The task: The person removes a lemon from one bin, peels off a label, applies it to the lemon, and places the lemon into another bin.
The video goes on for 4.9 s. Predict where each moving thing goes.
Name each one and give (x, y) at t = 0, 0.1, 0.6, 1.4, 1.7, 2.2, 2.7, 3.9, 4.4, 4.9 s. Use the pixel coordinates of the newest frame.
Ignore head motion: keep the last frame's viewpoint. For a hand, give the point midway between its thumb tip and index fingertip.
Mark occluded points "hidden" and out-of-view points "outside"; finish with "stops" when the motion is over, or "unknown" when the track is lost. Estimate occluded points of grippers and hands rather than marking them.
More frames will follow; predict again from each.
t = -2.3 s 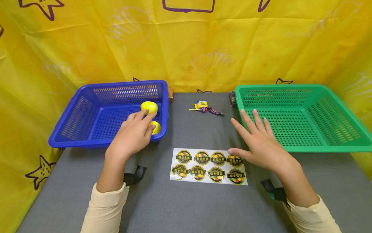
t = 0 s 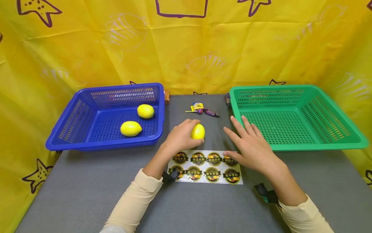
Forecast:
yellow lemon: (198, 132) (199, 133) (202, 134) (227, 127) (227, 127) (227, 127) (216, 121) (203, 131) stops
round black and gold label: (181, 158) (181, 158) (181, 158) (181, 158) (181, 156) (182, 157) (182, 158) (201, 127) stops
left hand: (200, 131) (202, 132) (204, 133) (185, 153) (179, 160) (179, 157) (179, 157) (197, 123) (198, 125) (199, 127)

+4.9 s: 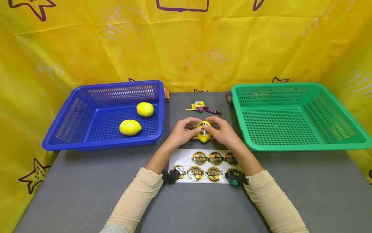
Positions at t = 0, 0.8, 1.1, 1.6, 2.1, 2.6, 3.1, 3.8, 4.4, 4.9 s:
yellow lemon: (203, 133) (203, 132) (204, 130) (207, 132) (250, 93) (247, 112) stops
yellow lemon: (145, 109) (145, 109) (145, 109) (145, 109) (145, 109) (145, 109) (145, 109) (145, 110) (145, 111) (144, 99)
round black and gold label: (204, 128) (202, 127) (204, 130) (207, 132) (250, 90) (243, 106) (243, 106) (246, 107) stops
left hand: (199, 126) (195, 127) (196, 130) (195, 136) (197, 140) (197, 140) (197, 141) (168, 103) (147, 112) (149, 95)
right hand: (202, 123) (203, 124) (198, 129) (203, 130) (247, 94) (243, 112) (243, 109) (243, 133) (245, 140) (245, 140)

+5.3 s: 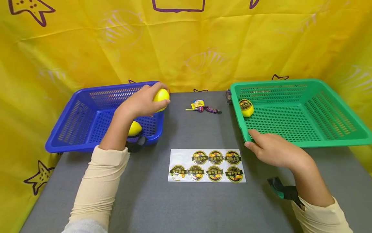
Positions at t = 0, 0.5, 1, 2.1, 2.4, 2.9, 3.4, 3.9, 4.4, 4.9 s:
yellow lemon: (160, 100) (200, 124) (206, 128) stops
round black and gold label: (200, 157) (200, 157) (200, 157) (200, 157) (200, 157) (200, 156) (201, 156) (202, 125) stops
left hand: (165, 97) (200, 123) (206, 128) (201, 127) (197, 148) (198, 158) (197, 151) (197, 121) stops
right hand: (245, 138) (246, 145) (244, 140) (244, 132) (219, 150) (212, 166) (212, 165) (206, 132) (201, 124) (201, 124)

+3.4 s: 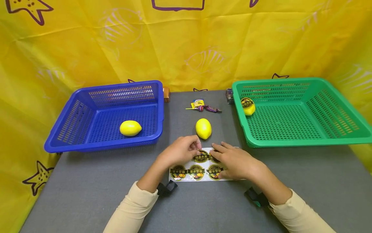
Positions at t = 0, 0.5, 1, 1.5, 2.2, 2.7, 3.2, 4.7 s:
yellow lemon: (203, 129) (203, 129) (204, 129) (204, 129) (204, 131) (203, 131) (204, 128) (263, 105)
round black and gold label: (201, 157) (203, 125) (203, 123) (204, 124) (203, 125) (201, 125) (205, 126) (258, 101)
left hand: (198, 152) (198, 121) (198, 117) (198, 119) (201, 124) (199, 124) (197, 123) (194, 126)
right hand: (213, 165) (206, 133) (201, 124) (201, 124) (200, 121) (203, 120) (198, 125) (258, 103)

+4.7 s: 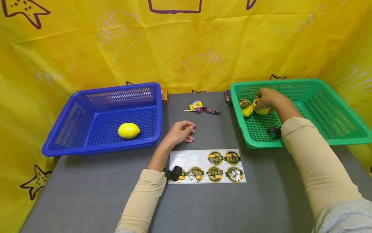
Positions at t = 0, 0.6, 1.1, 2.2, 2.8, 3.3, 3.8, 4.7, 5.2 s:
yellow lemon: (129, 131) (129, 131) (129, 131) (139, 128) (163, 107) (205, 131) (204, 132) (203, 130) (199, 132)
left hand: (192, 127) (192, 129) (198, 127) (140, 130) (167, 107) (208, 131) (206, 132) (211, 141) (213, 161)
right hand: (256, 104) (257, 104) (247, 108) (236, 129) (237, 128) (237, 128) (236, 128) (236, 128) (223, 160)

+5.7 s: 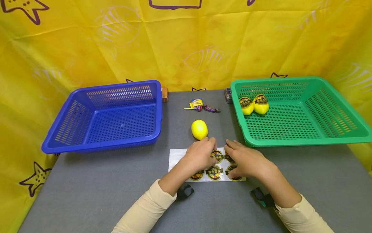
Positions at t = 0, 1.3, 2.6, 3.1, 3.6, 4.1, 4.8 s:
yellow lemon: (199, 130) (199, 130) (201, 132) (200, 132) (200, 127) (213, 124) (281, 99)
round black and gold label: (217, 157) (199, 124) (200, 126) (199, 126) (201, 126) (216, 121) (279, 95)
left hand: (214, 157) (194, 118) (195, 124) (194, 125) (192, 127) (191, 129) (191, 130)
right hand: (225, 163) (202, 123) (198, 121) (201, 122) (194, 125) (208, 121) (276, 95)

